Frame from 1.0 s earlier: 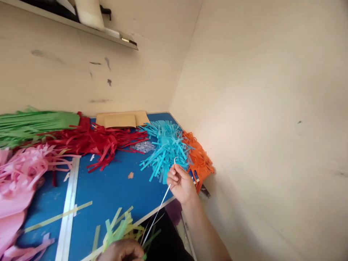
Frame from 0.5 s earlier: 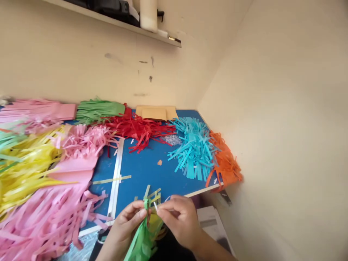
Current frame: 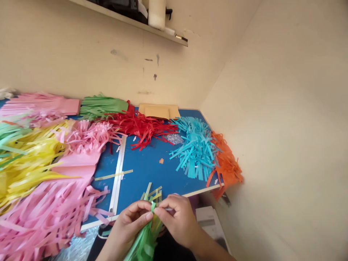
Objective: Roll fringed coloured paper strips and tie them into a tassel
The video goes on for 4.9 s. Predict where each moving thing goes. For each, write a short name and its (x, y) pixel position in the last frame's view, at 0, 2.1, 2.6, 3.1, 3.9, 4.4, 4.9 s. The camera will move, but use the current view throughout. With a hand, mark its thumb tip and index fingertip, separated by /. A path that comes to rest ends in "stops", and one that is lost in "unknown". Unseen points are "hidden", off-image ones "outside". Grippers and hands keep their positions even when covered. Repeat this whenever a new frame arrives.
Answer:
green and yellow paper tassel bunch: (147, 233) (149, 212) stops
orange fringed paper strip: (226, 161) (229, 155) (184, 105) (150, 161) (147, 160) (150, 155) (135, 159)
right hand: (156, 209)/(156, 216) (239, 142)/(236, 145) (184, 114)/(184, 117) (157, 173)/(152, 175) (137, 178)/(145, 156) (161, 160)/(160, 150) (131, 157)/(130, 152)

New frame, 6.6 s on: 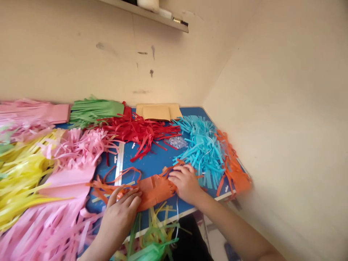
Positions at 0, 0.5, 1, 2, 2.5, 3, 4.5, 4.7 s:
orange fringed paper strip: (152, 191) (149, 187) (151, 184) (157, 179) (157, 174) (154, 175) hidden (150, 173)
left hand: (134, 200)/(142, 199) (144, 197)/(141, 191) (142, 180)/(139, 185) unknown
right hand: (171, 183)/(166, 181) (159, 185)/(159, 186) (157, 178)/(161, 180) (164, 180)/(158, 177) (168, 169)/(168, 171) (164, 174)/(164, 176) unknown

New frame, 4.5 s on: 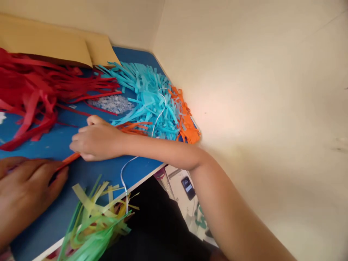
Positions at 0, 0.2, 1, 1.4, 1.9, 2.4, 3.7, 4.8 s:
orange fringed paper strip: hidden (61, 164) (55, 174) (69, 175) (72, 173) (64, 171) (61, 171) (41, 180)

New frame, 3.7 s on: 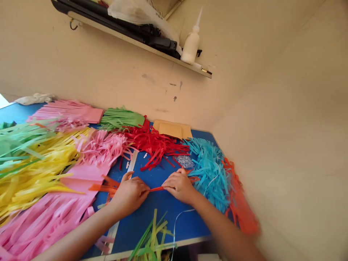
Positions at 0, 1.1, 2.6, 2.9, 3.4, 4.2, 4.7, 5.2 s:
orange fringed paper strip: (156, 189) (152, 190) (159, 194) (159, 191) (161, 223) (148, 237) (154, 238) (132, 223)
left hand: (147, 188)/(148, 195) (148, 190)/(150, 193) (152, 196)/(156, 197) (158, 190)/(156, 195) (146, 223)/(157, 220) (150, 238)/(154, 237) unknown
right hand: (162, 187)/(161, 188) (158, 195)/(155, 190) (163, 195)/(165, 199) (161, 190)/(163, 192) (156, 229)/(155, 218) (156, 241)/(164, 236) (159, 222)/(161, 221) (192, 168)/(190, 170)

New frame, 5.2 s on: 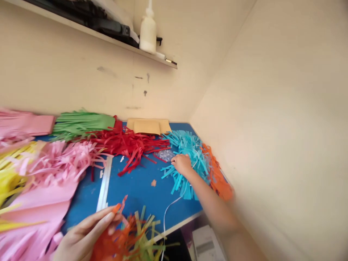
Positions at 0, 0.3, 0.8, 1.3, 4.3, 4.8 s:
thin white ribbon: (175, 201) (175, 201) (175, 201) (175, 201) (182, 193) (187, 199)
orange fringed paper strip: (113, 236) (123, 248) (123, 252) (126, 252) hidden hidden
left hand: (114, 215)/(117, 211) (126, 222)/(124, 220) (128, 231)/(129, 230) (137, 232)/(138, 233) unknown
right hand: (174, 162)/(172, 164) (142, 203)/(141, 204) (137, 225)/(138, 220) (144, 226)/(141, 228) (207, 155)/(205, 155) (174, 193)/(171, 197)

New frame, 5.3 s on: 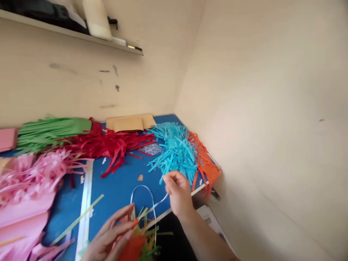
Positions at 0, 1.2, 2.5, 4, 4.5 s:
thin white ribbon: (146, 188) (139, 187) (139, 188) (183, 208) (183, 208)
orange fringed paper strip: (132, 243) (118, 258) outside hidden (95, 240)
turquoise fringed paper strip: (175, 146) (175, 146) (175, 146) (172, 141) (145, 133)
left hand: (129, 229)/(130, 221) (123, 230)/(115, 230) (124, 236)/(129, 243) unknown
right hand: (160, 181)/(162, 186) (129, 222)/(130, 232) (132, 235)/(129, 239) (174, 138)/(174, 138) (145, 132)/(144, 134)

